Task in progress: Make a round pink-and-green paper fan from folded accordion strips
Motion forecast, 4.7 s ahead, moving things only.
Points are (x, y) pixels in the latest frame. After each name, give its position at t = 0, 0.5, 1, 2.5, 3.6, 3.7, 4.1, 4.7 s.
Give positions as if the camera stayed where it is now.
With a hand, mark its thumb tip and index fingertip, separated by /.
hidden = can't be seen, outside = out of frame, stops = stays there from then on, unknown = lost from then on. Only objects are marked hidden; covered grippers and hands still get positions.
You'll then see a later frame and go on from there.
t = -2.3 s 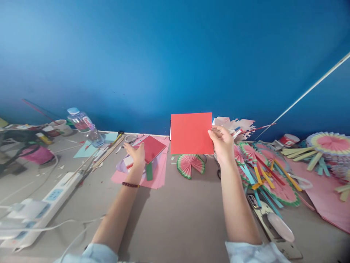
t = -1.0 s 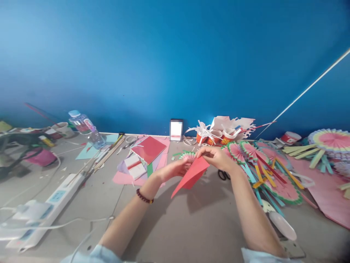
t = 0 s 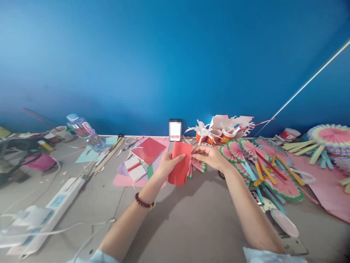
red paper sheet: (180, 164) (180, 165) (179, 165) (180, 174) (180, 173) (180, 173) (180, 173) (178, 170)
right hand: (193, 156)/(191, 154) (194, 152)/(190, 146) (193, 151)/(189, 147) (192, 155)/(190, 151) (192, 153)/(190, 151) (192, 154)/(190, 151) (192, 154)/(189, 152) (189, 154)/(189, 155)

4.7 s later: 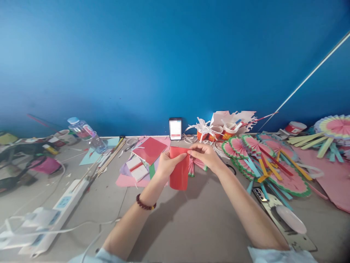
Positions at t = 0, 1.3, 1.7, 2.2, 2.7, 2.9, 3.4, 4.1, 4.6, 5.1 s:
red paper sheet: (179, 169) (179, 167) (178, 169) (181, 167) (181, 166) (182, 164) (182, 162) (185, 158) (187, 156) (191, 153)
left hand: (187, 153)/(185, 155) (175, 147)/(177, 149) (172, 147)/(173, 151) (174, 146)/(176, 150) (177, 148)/(179, 151) (178, 147)/(181, 147) (178, 148)/(180, 153) (182, 150)/(183, 152) (183, 151)/(182, 152) (184, 153)/(182, 157)
right hand: (189, 152)/(189, 153) (191, 150)/(192, 152) (189, 151)/(191, 154) (191, 150)/(192, 153) (193, 148)/(194, 150) (193, 147)/(195, 149) (195, 146)/(196, 148) (198, 143)/(199, 145) (200, 141)/(201, 143) (203, 139)/(205, 140)

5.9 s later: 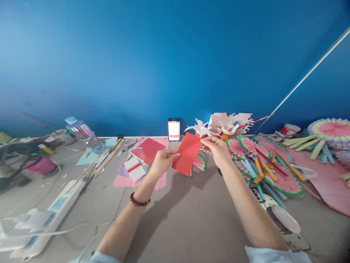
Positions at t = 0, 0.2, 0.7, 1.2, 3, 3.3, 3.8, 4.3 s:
red paper sheet: (187, 154) (186, 153) (188, 154) (190, 156) (188, 151) (186, 157) (187, 161) (188, 163)
left hand: (181, 154)/(180, 155) (181, 155)/(180, 155) (182, 153)/(180, 157) (183, 154)/(183, 158) (173, 150)/(176, 148) (179, 154)/(184, 153) stops
right hand: (201, 140)/(203, 141) (200, 141)/(202, 142) (203, 140)/(200, 140) (186, 152)/(187, 150) unknown

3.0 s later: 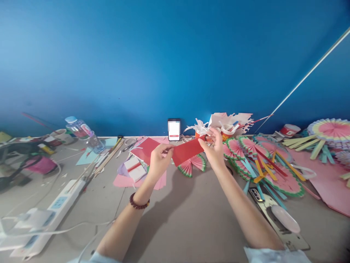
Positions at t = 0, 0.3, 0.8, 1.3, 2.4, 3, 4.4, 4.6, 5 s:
red paper sheet: (188, 151) (186, 157) (187, 161) (188, 163) (187, 163) (187, 163) (175, 155) (173, 153) (164, 144)
left hand: (172, 149)/(176, 148) (178, 153)/(184, 153) (180, 153)/(181, 153) (179, 151)/(182, 152) (182, 155)/(184, 157) (183, 156)/(185, 157) (162, 142)/(162, 143) (159, 140)/(158, 141) (161, 141)/(161, 141)

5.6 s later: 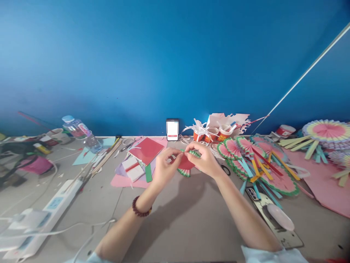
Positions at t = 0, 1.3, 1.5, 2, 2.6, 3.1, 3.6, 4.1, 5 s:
red paper sheet: (184, 161) (186, 164) (178, 157) (174, 153) (185, 168) (183, 163) (181, 163) (168, 154) (185, 168)
left hand: (181, 154)/(183, 157) (179, 154)/(181, 156) (176, 151)/(176, 153) (163, 142)/(163, 143) (179, 154)/(182, 157) (180, 155)/(182, 158) (174, 149)/(174, 151) (153, 139)/(153, 139) (180, 155)/(182, 157)

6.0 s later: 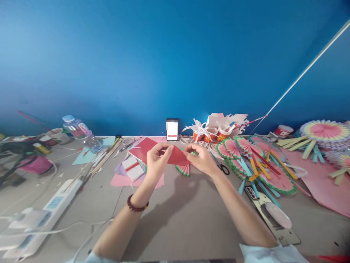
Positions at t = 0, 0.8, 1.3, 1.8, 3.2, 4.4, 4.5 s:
red paper sheet: (177, 156) (179, 160) (178, 158) (178, 155) (188, 178) (185, 208) (186, 208)
left hand: (172, 147)/(173, 149) (178, 155)/(180, 152) (176, 153)/(177, 156) (170, 150)/(172, 152) (190, 166)/(187, 149) (176, 205)/(181, 186) (176, 205)/(181, 186)
right hand: (186, 153)/(185, 155) (186, 156)/(185, 156) (187, 156)/(186, 157) (194, 151)/(193, 152) (190, 165)/(191, 150) (189, 200)/(183, 186) (189, 200)/(183, 186)

